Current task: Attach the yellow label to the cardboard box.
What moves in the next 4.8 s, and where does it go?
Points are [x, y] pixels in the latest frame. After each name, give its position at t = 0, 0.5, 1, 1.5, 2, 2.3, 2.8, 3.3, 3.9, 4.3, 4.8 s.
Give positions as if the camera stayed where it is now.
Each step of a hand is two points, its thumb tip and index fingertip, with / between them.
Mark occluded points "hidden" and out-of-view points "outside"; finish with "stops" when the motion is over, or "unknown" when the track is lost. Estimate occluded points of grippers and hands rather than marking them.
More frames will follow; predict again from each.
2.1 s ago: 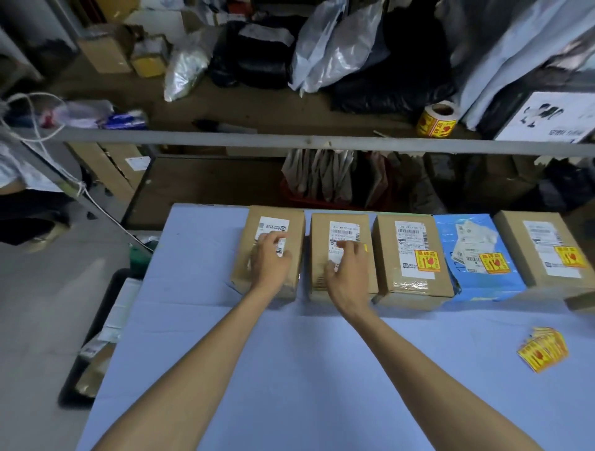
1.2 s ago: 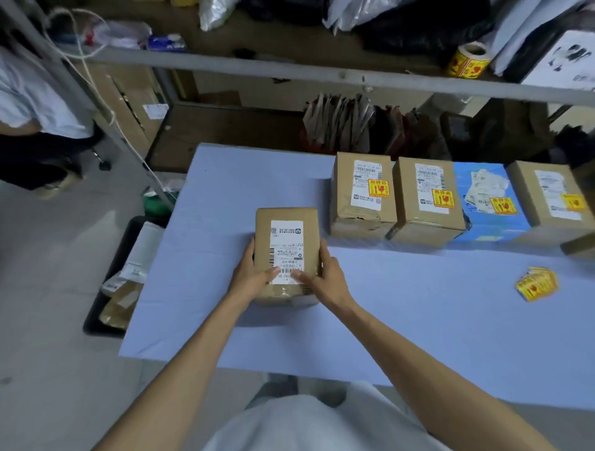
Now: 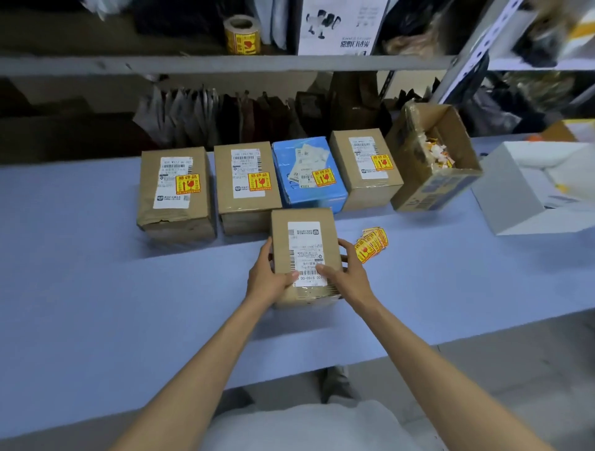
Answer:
brown cardboard box with white shipping label: [306, 255] [325, 253] [320, 251] [318, 251] [319, 250] [317, 250] [318, 250] [319, 256] stops
yellow and red sticker label: hidden hidden hidden hidden [369, 253] [371, 251] [367, 261] [332, 207] [327, 203] [314, 211] [323, 202]
left hand: [299, 274]/[273, 237] [329, 273]/[297, 241] [320, 270]/[289, 238] [319, 268]/[288, 238] [318, 268]/[287, 238] [316, 269]/[287, 237] [317, 269]/[282, 235] [329, 208]/[321, 209] [317, 191]/[317, 195] [311, 198]/[307, 188] [307, 204]/[306, 202]
right hand: [319, 267]/[333, 242] [347, 264]/[355, 236] [342, 258]/[350, 229] [370, 273]/[373, 264] [384, 241]/[379, 242] [375, 225]/[372, 225] [377, 255]/[377, 256] [331, 211]/[339, 197] [324, 190]/[332, 189] [314, 213]/[315, 201] [321, 201]/[328, 200]

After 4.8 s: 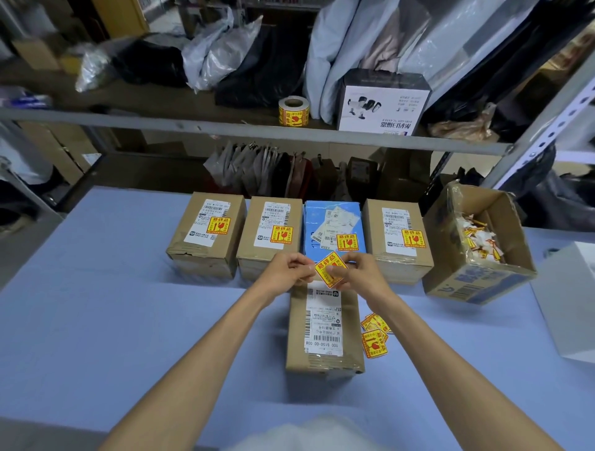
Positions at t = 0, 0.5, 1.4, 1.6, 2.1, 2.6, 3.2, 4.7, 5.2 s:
white sticker backing paper: hidden hidden hidden hidden hidden hidden [321, 262] [301, 258] [300, 262]
left hand: [314, 268]/[315, 265] [321, 266]/[323, 274] [321, 266]/[323, 272] [323, 266]/[324, 272] [324, 268]/[326, 272] [330, 261]/[322, 267] [326, 251]/[317, 257] [293, 253]/[292, 251] [290, 258]/[303, 258]
right hand: [327, 268]/[336, 268] [331, 263]/[334, 264] [326, 261]/[323, 263] [323, 263]/[320, 265] [331, 265]/[327, 269] [329, 265]/[323, 270] [332, 255]/[322, 272] [355, 260]/[346, 263] [349, 259]/[340, 264]

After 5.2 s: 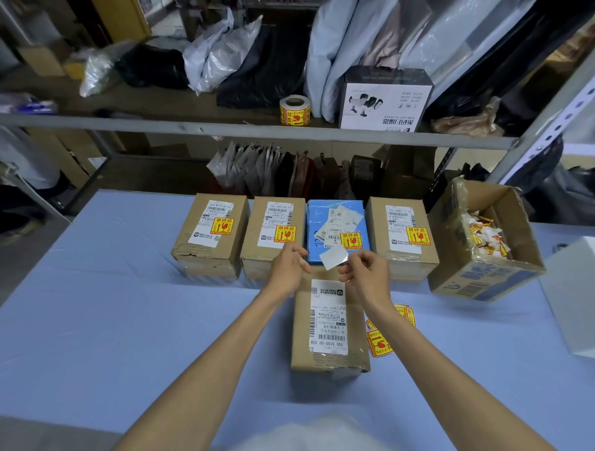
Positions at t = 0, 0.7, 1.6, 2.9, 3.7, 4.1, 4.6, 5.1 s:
yellow and red sticker label: [334, 257] [338, 271] [339, 300] [342, 328] stops
white sticker backing paper: [303, 261] hidden hidden hidden hidden hidden [328, 268] [369, 234]
left hand: [293, 257]/[306, 257] [331, 262]/[327, 263] [332, 297]/[328, 300] [333, 327]/[321, 320] [340, 337]/[334, 315] [303, 313]/[320, 296] [329, 269]/[325, 266] [367, 232]/[371, 235]
right hand: [353, 257]/[344, 263] [350, 260]/[341, 269] [350, 296]/[350, 297] [357, 329]/[365, 312] [346, 334]/[350, 321] [344, 312]/[343, 302] [325, 277]/[327, 262] [368, 235]/[366, 233]

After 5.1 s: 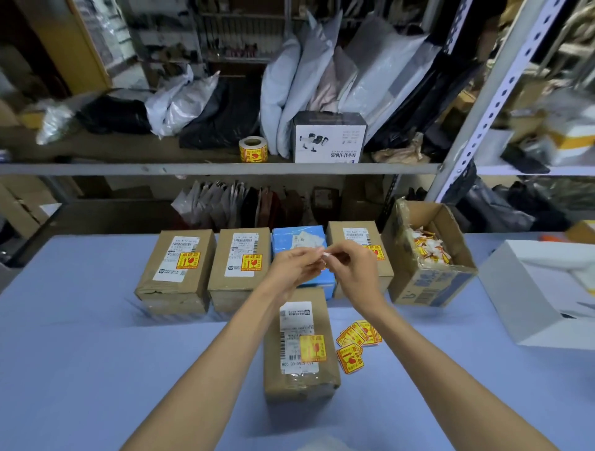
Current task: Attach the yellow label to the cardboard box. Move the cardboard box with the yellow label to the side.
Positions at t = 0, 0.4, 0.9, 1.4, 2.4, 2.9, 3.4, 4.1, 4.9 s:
brown cardboard box with white shipping label: [299, 342] [299, 342] [299, 342] [299, 342] [299, 342] [298, 342] [182, 394] [66, 326] [112, 271]
yellow and red sticker label: [312, 348] [312, 348] [312, 348] [312, 348] [312, 348] [311, 347] [193, 402] [72, 327] [115, 276]
white sticker backing paper: [324, 253] [323, 256] [326, 254] [368, 260] hidden hidden hidden hidden hidden
left hand: [322, 251]/[327, 253] [322, 256]/[321, 252] [328, 255]/[326, 250] [367, 264]/[370, 256] [388, 258]/[385, 252] [295, 346]/[271, 333] [161, 420]/[144, 381] [33, 340]/[18, 316] [81, 284]/[80, 260]
right hand: [324, 253]/[322, 252] [325, 254]/[322, 249] [329, 255]/[325, 250] [370, 257]/[369, 258] [405, 261]/[405, 248] [317, 353]/[323, 318] [185, 421]/[197, 376] [62, 340]/[84, 309] [107, 284]/[133, 267]

